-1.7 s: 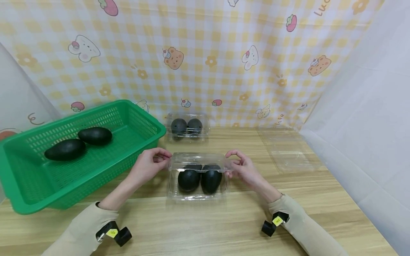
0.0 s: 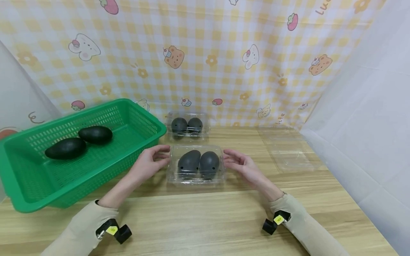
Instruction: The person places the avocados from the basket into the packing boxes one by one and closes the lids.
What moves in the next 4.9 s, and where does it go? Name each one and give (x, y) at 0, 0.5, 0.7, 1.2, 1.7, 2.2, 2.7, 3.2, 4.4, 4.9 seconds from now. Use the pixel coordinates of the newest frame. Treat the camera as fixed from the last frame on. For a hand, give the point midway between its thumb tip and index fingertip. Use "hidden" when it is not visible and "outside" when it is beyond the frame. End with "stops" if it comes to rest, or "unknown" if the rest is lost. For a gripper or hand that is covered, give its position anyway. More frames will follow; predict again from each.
clear plastic box with two avocados: (197, 165) (197, 165) (197, 165) (197, 165) (197, 162) (197, 161) (197, 159) (197, 159) (204, 158) (211, 157)
left hand: (167, 154) (167, 167) (166, 173) (166, 177) (167, 180) (169, 179) (169, 176) (169, 176) (178, 176) (187, 175)
right hand: (223, 159) (223, 168) (223, 174) (222, 181) (221, 180) (220, 177) (220, 174) (220, 174) (228, 172) (235, 171)

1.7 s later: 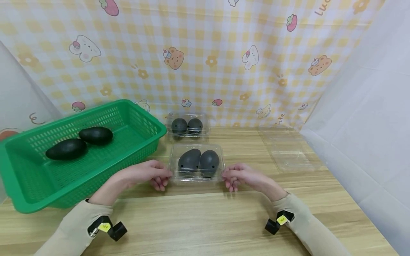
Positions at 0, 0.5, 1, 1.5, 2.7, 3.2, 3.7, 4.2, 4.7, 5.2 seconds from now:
clear plastic box with two avocados: (197, 163) (197, 162) (197, 160) (197, 160) (204, 158) (211, 158) (220, 157) (228, 155) (233, 152) (237, 149)
left hand: (167, 180) (169, 179) (169, 177) (169, 176) (178, 177) (187, 175) (196, 173) (206, 171) (213, 169) (217, 164)
right hand: (221, 180) (220, 177) (220, 174) (220, 174) (228, 172) (235, 171) (243, 171) (252, 170) (257, 166) (259, 162)

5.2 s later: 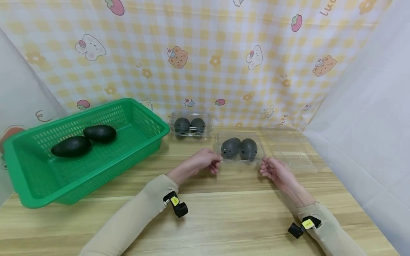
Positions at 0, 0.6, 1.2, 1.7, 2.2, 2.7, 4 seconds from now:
clear plastic box with two avocados: (240, 149) (239, 143) (236, 138) (236, 134) (235, 131) (234, 129) (234, 128)
left hand: (220, 164) (220, 157) (220, 151) (218, 146) (217, 143) (216, 140) (217, 136)
right hand: (261, 162) (259, 154) (257, 148) (255, 144) (254, 141) (252, 138) (252, 136)

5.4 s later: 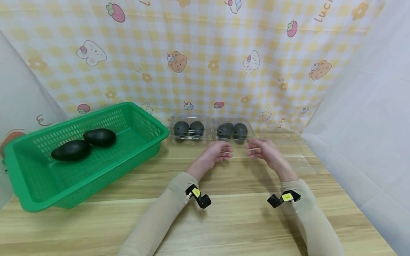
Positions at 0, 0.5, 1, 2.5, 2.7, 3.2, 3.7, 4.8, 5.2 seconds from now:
empty clear plastic clamshell box: (291, 154) (291, 154) (291, 154) (291, 154) (291, 154) (291, 153) (290, 156) (283, 160) (280, 161)
left hand: (228, 146) (237, 149) (247, 152) (268, 157) (270, 158) (271, 159) (271, 163) (260, 171) (258, 172)
right hand: (248, 141) (262, 134) (278, 131) (317, 144) (318, 148) (314, 153) (307, 158) (301, 162) (299, 162)

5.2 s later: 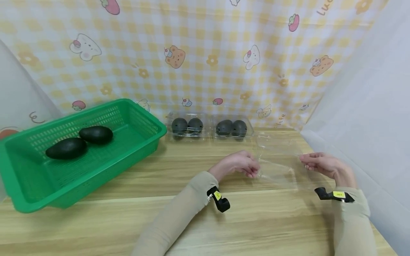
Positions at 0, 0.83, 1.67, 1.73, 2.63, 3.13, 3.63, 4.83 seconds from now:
empty clear plastic clamshell box: (279, 159) (275, 166) (271, 176) (271, 177) (268, 182) (257, 182) (247, 181) (223, 178)
left hand: (257, 170) (251, 164) (246, 171) (246, 171) (241, 178) (232, 181) (220, 180) (196, 180)
right hand: (299, 160) (295, 166) (295, 176) (294, 177) (293, 185) (285, 183) (272, 180) (249, 175)

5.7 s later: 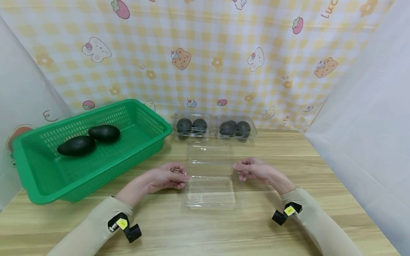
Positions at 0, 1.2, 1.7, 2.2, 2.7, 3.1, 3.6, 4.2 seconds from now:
left hand: (184, 179) (177, 179) (172, 170) (162, 153) (143, 137) (130, 134) (105, 136) (89, 142)
right hand: (235, 170) (226, 168) stops

